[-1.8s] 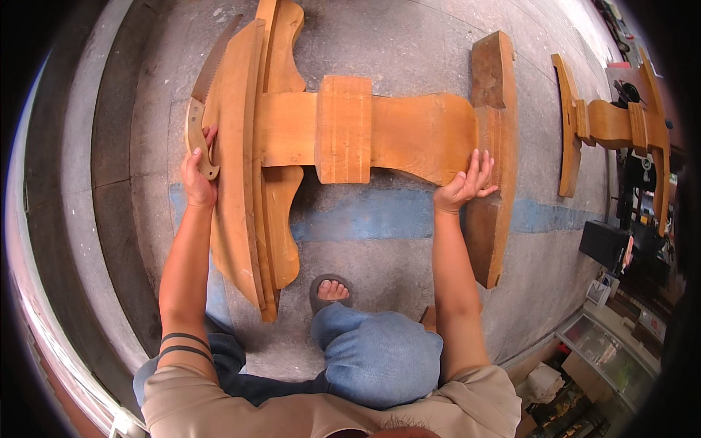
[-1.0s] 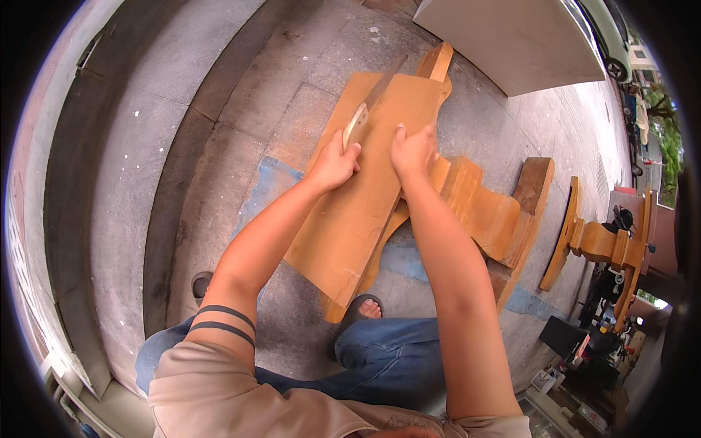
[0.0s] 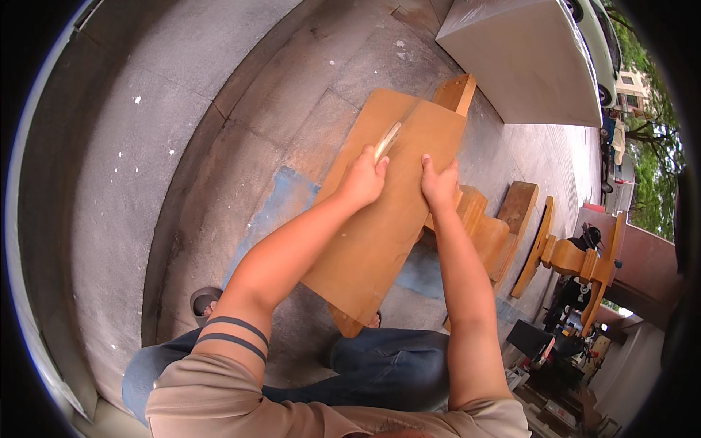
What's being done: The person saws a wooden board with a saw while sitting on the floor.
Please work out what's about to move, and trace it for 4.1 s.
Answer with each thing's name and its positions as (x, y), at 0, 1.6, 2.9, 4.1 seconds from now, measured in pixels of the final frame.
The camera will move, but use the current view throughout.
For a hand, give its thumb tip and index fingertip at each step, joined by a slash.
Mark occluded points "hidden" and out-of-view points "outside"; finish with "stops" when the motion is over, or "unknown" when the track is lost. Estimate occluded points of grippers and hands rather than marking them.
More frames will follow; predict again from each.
hand saw with pale wooden handle: (399, 125) (390, 130) (388, 129) (378, 138)
left hand: (386, 159)/(372, 160) (373, 171)/(363, 156) (372, 165)/(360, 165) (364, 175)/(354, 166)

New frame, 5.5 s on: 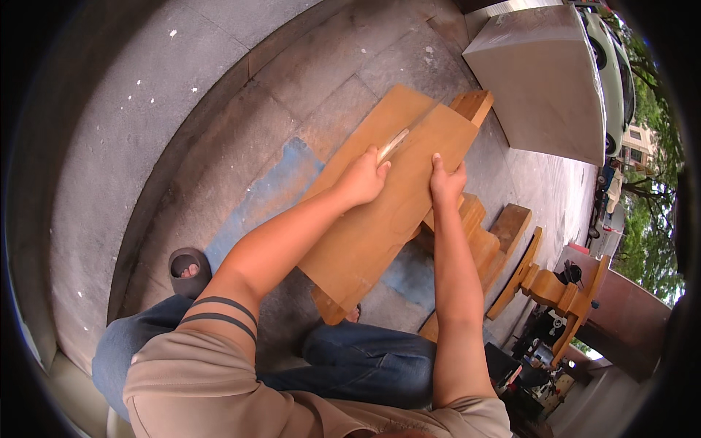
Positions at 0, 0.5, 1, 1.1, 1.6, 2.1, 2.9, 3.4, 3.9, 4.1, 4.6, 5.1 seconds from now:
hand saw with pale wooden handle: (407, 130) (416, 123) (422, 114) (417, 118) (395, 135) (392, 132) (389, 128) (406, 111) (416, 105) (386, 126) (414, 105) (418, 103)
left hand: (388, 164)/(376, 161) (396, 156)/(385, 149) (403, 140)/(391, 136) (395, 147)/(383, 143) (375, 166)/(363, 164) (376, 160)/(366, 155) (373, 155)/(364, 151) (385, 139)/(375, 136) (388, 136)/(378, 132) (370, 153)/(364, 148) (390, 132)/(381, 129) (397, 131)/(383, 128)
right hand: (438, 155)/(450, 154) (437, 155)/(449, 154) (433, 152)/(449, 149) (433, 155)/(449, 152) (432, 155)/(447, 154) (430, 155)/(444, 157) (426, 154)/(451, 159) stops

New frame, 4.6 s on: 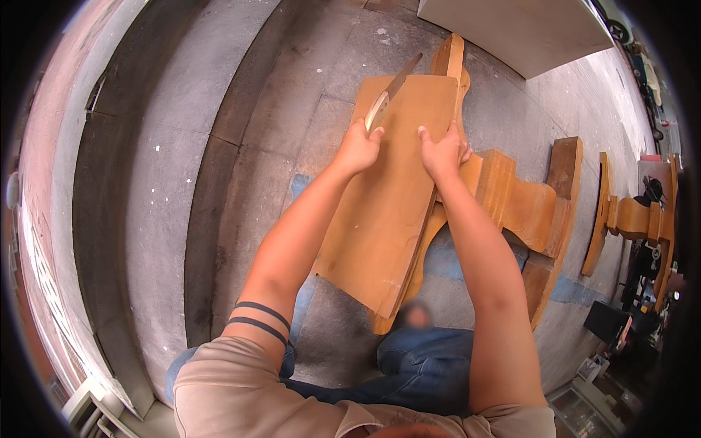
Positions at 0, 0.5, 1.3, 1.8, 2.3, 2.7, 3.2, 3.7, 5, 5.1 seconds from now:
hand saw with pale wooden handle: (388, 93) (390, 88) (393, 86) (392, 89) (377, 112) (385, 107) (371, 129) (380, 115) (391, 111) (390, 100)
left hand: (379, 129)/(372, 131) (384, 125)/(374, 129) (384, 122)/(377, 126) (382, 124)/(375, 127) (367, 154)/(360, 155) (375, 148)/(367, 147) (369, 163)/(362, 160) (374, 156)/(365, 157) (381, 154)/(372, 154) (383, 139)/(374, 140)

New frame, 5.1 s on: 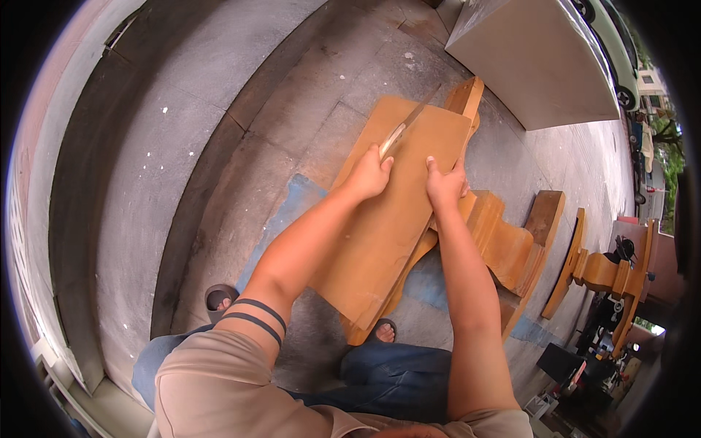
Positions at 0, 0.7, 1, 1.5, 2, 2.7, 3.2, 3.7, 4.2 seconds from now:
hand saw with pale wooden handle: (404, 125) (376, 149) (389, 138) (372, 149) (364, 154) (396, 119) (392, 123) (383, 137) (363, 155)
left hand: (389, 160)/(379, 158) (369, 179)/(362, 176) (371, 175)/(365, 170) (362, 187)/(354, 185) (354, 192)/(346, 192) (383, 151)/(378, 150) (377, 155)/(371, 157) (368, 171)/(362, 172) (348, 195)/(342, 194)
right hand: (428, 159)/(458, 157) (427, 162)/(458, 161) (425, 162)/(455, 161) (419, 160)/(450, 156) stops

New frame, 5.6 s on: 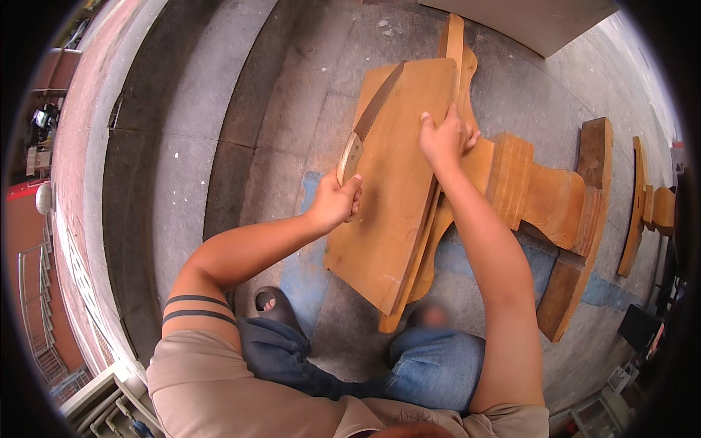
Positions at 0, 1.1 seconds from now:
hand saw with pale wooden handle: (358, 136) (378, 93)
left hand: (364, 174)/(360, 181) (369, 113)/(370, 135)

